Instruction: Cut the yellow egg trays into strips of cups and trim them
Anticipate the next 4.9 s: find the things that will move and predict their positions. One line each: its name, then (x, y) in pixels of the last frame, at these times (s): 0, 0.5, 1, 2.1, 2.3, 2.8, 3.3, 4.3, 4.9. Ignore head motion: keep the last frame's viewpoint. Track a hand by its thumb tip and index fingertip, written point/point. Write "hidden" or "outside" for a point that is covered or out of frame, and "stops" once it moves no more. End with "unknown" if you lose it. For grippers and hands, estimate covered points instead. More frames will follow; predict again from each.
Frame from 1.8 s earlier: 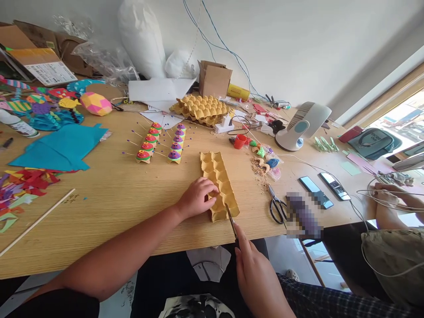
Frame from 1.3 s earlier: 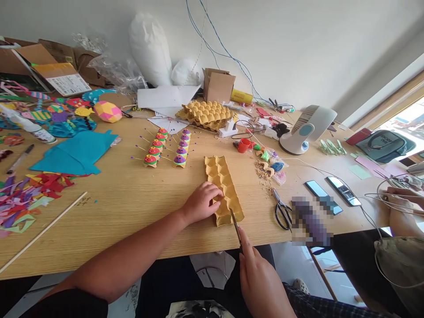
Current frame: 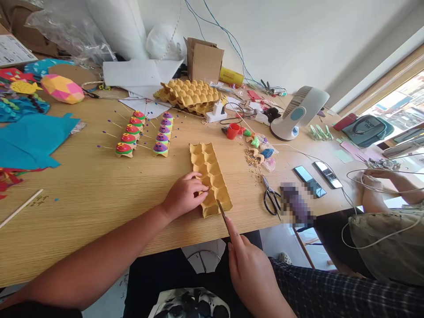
left hand: (205, 190)/(209, 190) (205, 191)/(209, 192) (205, 190)/(209, 192) (205, 190)/(209, 193) (206, 190)/(209, 185) (204, 193)/(203, 181) stops

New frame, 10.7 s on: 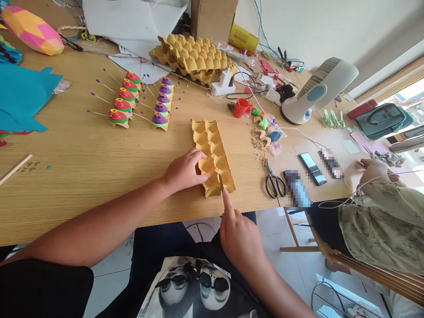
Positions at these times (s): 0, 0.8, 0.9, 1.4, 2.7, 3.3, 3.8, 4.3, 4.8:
right hand: (228, 223)/(226, 194) (234, 215)/(227, 188) (234, 214)/(227, 187) (238, 211)/(227, 187) (229, 212)/(223, 187) (231, 213)/(228, 187) (233, 215)/(229, 189) stops

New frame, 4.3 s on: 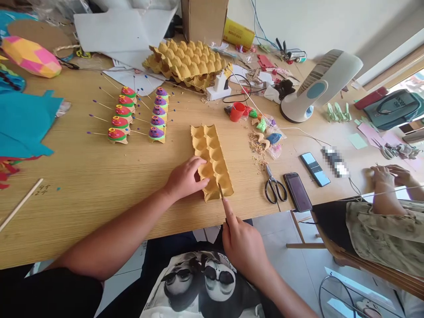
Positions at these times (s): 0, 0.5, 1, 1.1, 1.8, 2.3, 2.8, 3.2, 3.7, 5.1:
right hand: (229, 225)/(225, 198) (230, 226)/(226, 199) (228, 227)/(226, 199) (228, 227)/(225, 199) (229, 223)/(229, 207) (228, 220)/(231, 218) (226, 219)/(228, 217) (227, 220)/(229, 216) (228, 219)/(229, 215) (228, 216)/(230, 213)

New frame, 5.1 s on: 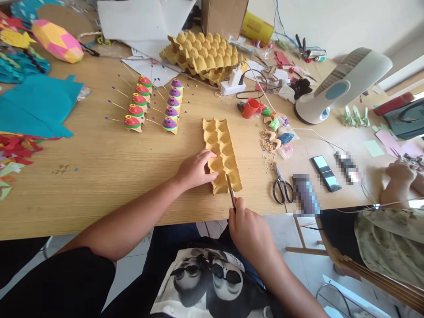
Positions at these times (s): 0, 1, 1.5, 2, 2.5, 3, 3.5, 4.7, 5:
right hand: (235, 212)/(237, 210) (238, 216)/(238, 213) (240, 218)/(241, 218) (244, 217)/(245, 220) (244, 215)/(245, 217) (241, 213)/(243, 215) (241, 214)/(241, 216) (238, 215)/(236, 218) (238, 219)/(238, 214)

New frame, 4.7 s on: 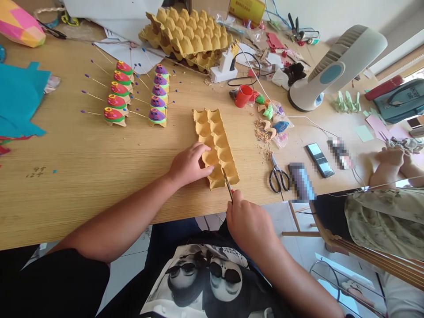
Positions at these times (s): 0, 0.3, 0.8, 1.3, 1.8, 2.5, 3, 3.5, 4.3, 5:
knife with dark handle: (229, 186) (231, 194) (237, 201) (234, 198) (230, 193) (231, 194) (229, 190) stops
right hand: (236, 207)/(234, 210) (236, 211)/(236, 206) (241, 219)/(240, 214) (237, 216)/(237, 209) (234, 209)/(235, 205) (235, 209)/(236, 207) (234, 208)/(235, 205) (234, 208)/(235, 203) (235, 207)/(235, 201) (233, 205)/(235, 201)

